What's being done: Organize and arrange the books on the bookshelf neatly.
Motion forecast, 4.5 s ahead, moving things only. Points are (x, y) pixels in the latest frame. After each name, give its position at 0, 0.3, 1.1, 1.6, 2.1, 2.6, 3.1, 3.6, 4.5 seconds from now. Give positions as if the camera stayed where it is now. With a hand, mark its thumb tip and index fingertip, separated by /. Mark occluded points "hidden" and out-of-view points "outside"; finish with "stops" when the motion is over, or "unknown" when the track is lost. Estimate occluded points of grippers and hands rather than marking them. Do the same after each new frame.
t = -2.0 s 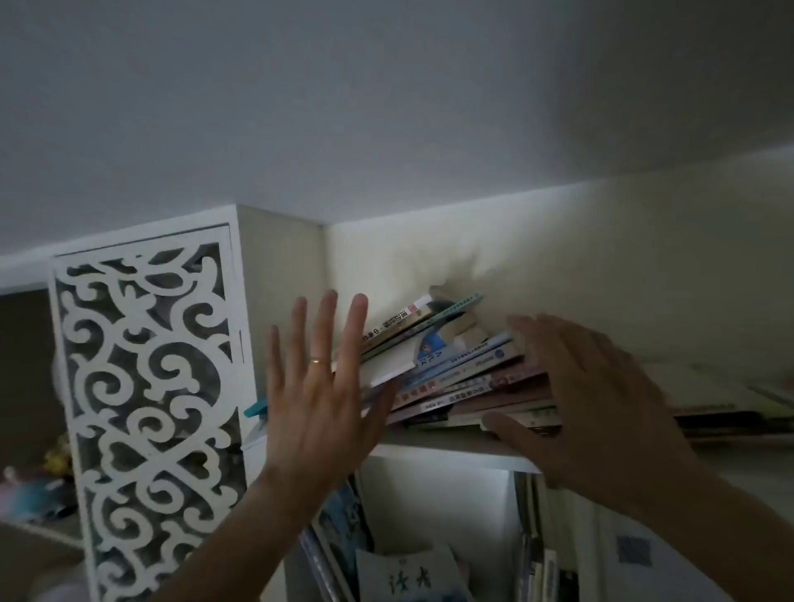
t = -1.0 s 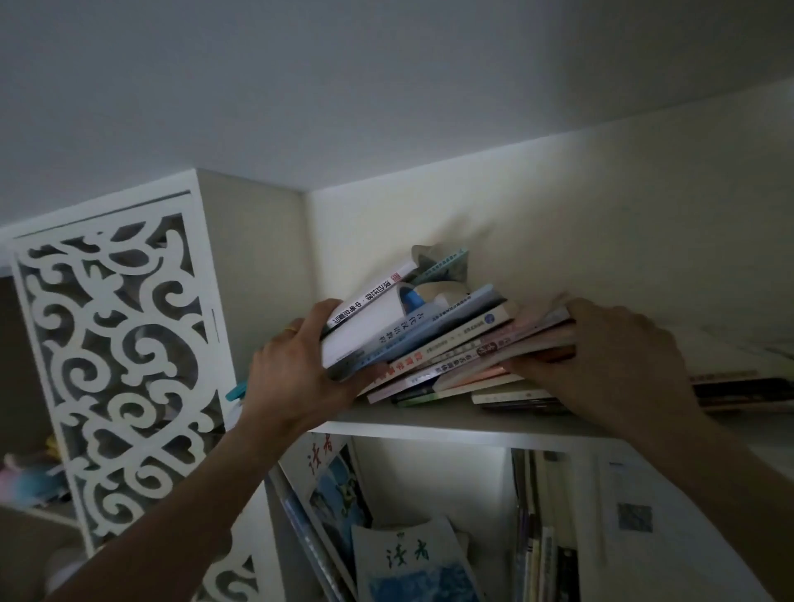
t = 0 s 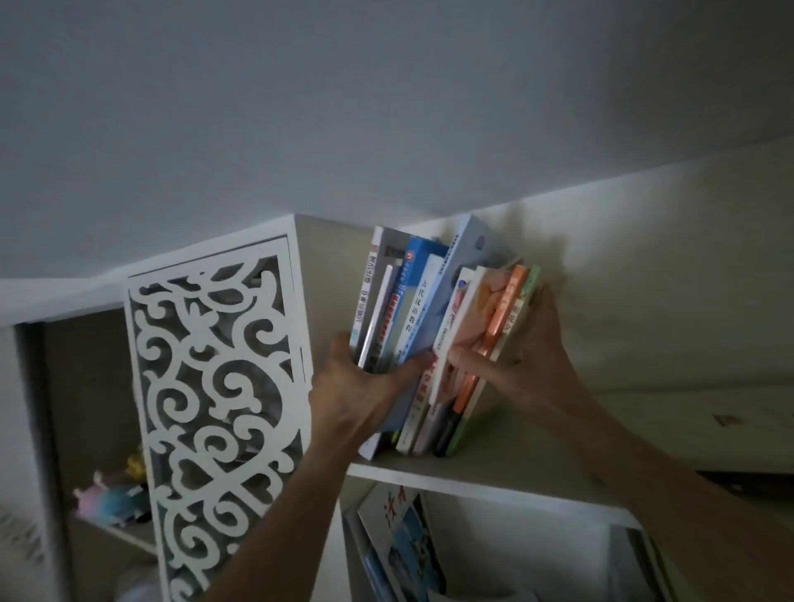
bunch of blue, white and orange books: (434, 329) (413, 338) (389, 339) (384, 343) (384, 347) (384, 347) (384, 347) (386, 337) (383, 330)
thin pink illustrated book: (471, 323) (440, 319) (431, 345) (511, 358) (486, 418) (392, 449) (499, 316) (481, 357) (461, 340)
left hand: (427, 355)/(374, 341) (407, 325)/(382, 330) (433, 384)/(332, 319) (469, 413)/(440, 346) (501, 365)/(506, 379) (358, 455)/(374, 418) (328, 321)/(402, 328) (438, 406)/(419, 343) (425, 375)/(398, 321)
right hand: (439, 350)/(495, 266) (398, 328)/(449, 258) (419, 365)/(470, 331) (523, 341)/(535, 353) (487, 443)/(478, 398) (477, 372)/(497, 375) (552, 389)/(536, 321) (448, 427)/(493, 359) (424, 395)/(479, 346)

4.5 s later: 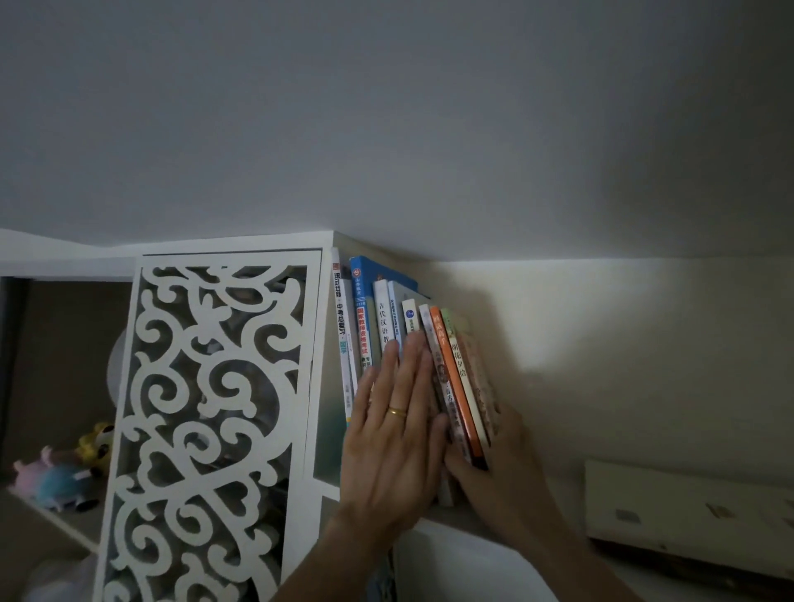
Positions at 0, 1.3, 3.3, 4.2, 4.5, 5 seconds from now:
bunch of blue, white and orange books: (403, 360) (406, 395) (406, 395) (401, 367) (428, 365) (430, 366)
thin pink illustrated book: (479, 385) (471, 435) (471, 435) (488, 456) hidden hidden
white and teal history workbook: hidden outside outside (195, 451) (254, 433) (312, 348)
left hand: (437, 413)/(420, 354) outside outside (149, 539)/(109, 493) (211, 514)/(193, 478) (281, 396)/(272, 387)
right hand: (433, 432)/(488, 392) outside outside (329, 437)/(431, 344) (378, 428)/(466, 346) (382, 431)/(467, 344)

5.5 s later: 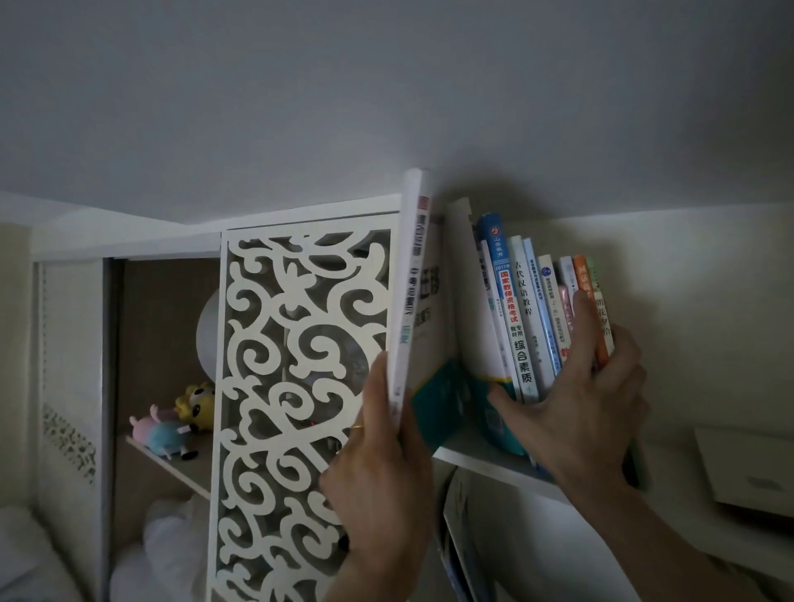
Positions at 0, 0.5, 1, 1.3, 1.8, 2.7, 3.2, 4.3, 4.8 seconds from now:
bunch of blue, white and orange books: (540, 329) (528, 329) (499, 326) (508, 340) stops
white and teal history workbook: (422, 317) (440, 302) (427, 287) (431, 358) stops
left hand: (409, 401)/(388, 365) (460, 353)/(448, 336) (473, 368)/(462, 315) (496, 504)/(480, 428) outside outside outside outside unknown
right hand: (487, 396)/(581, 304) (477, 380)/(574, 304) (479, 364)/(568, 314) (491, 513)/(558, 434) outside outside outside unknown

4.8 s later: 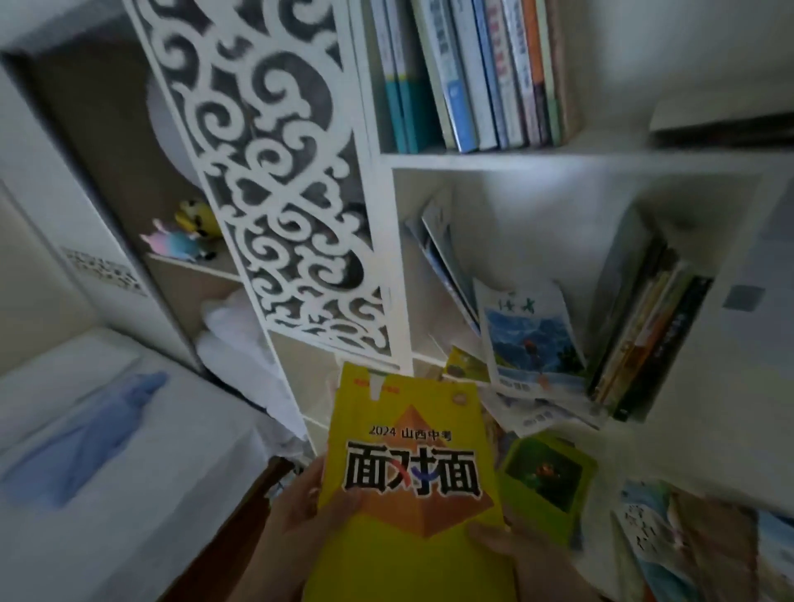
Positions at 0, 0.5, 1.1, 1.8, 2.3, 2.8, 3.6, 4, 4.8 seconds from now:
bunch of blue, white and orange books: (490, 68) (490, 68) (490, 33) (531, 21) (489, 57) (488, 39) (561, 8) (544, 5) (472, 31)
white and teal history workbook: (390, 74) (390, 74) outside outside outside outside (381, 8) stops
yellow English workbook: (438, 425) (285, 164) (287, 21) outside outside outside (371, 7) stops
pair of teal and cream illustrated books: hidden hidden hidden hidden hidden hidden (441, 2) (426, 3) outside

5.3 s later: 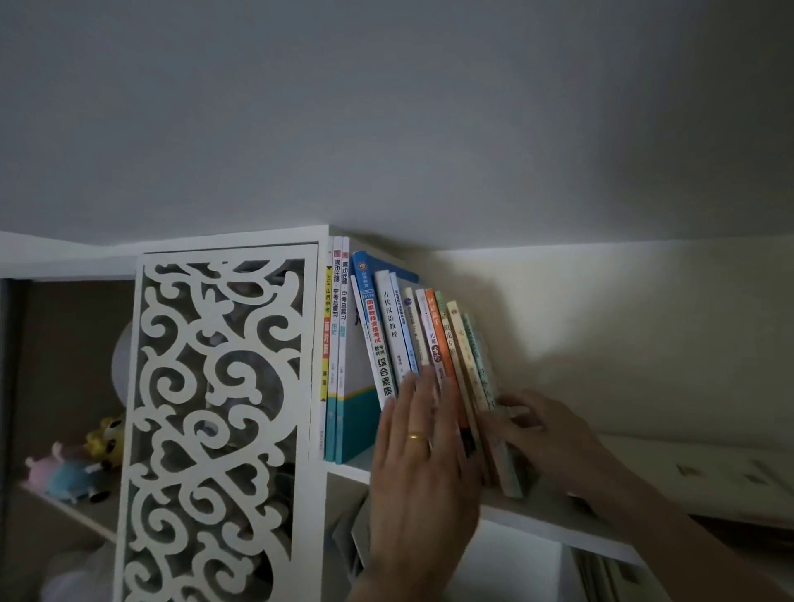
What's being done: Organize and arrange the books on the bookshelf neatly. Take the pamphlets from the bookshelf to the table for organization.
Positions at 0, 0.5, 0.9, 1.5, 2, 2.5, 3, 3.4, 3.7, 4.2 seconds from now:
bunch of dark-spined books: (707, 487) (707, 487) (707, 487) outside outside (585, 342) (525, 381) (508, 358) (507, 387) (507, 387)
pair of thin purple and orange books: hidden hidden hidden outside outside (589, 384) (540, 404) (533, 402) (504, 382) (504, 382)
left hand: (476, 449)/(447, 381) (416, 486)/(405, 423) (424, 499)/(417, 440) outside/(712, 464) (788, 468)/outside (601, 359)/(598, 296) (559, 394)/(508, 336) (574, 416)/(530, 350) outside outside
right hand: (479, 411)/(490, 394) (474, 485)/(491, 439) (485, 538)/(489, 497) outside outside (649, 351)/(624, 327) (591, 502)/(579, 459) (582, 488)/(585, 459) outside unknown

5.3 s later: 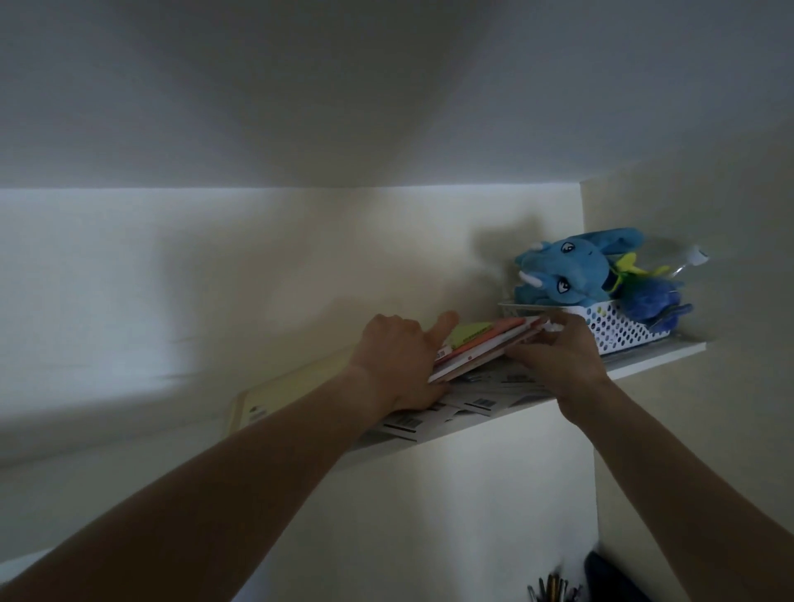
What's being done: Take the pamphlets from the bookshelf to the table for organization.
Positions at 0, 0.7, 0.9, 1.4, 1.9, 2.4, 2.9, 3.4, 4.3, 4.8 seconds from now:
bunch of tan, red and white books: (465, 351) (286, 322) (139, 313) outside outside outside outside outside outside hidden
booklets with a goddess on the cover: hidden (20, 493) (20, 493) (20, 493) (20, 493) (20, 493) (51, 478) (75, 335) (471, 261) (467, 367)
left hand: (458, 373)/(460, 304) (241, 396)/(231, 324) (52, 415)/(48, 336) outside outside outside outside/(8, 438) outside (337, 381)/(306, 380) (435, 410)/(413, 361)
right hand: (497, 354)/(522, 333) (238, 313)/(283, 319) (53, 319)/(145, 309) outside outside outside/(81, 446) (35, 506)/(99, 439) (106, 418)/(173, 348) (533, 276)/(534, 257) (504, 398)/(498, 349)

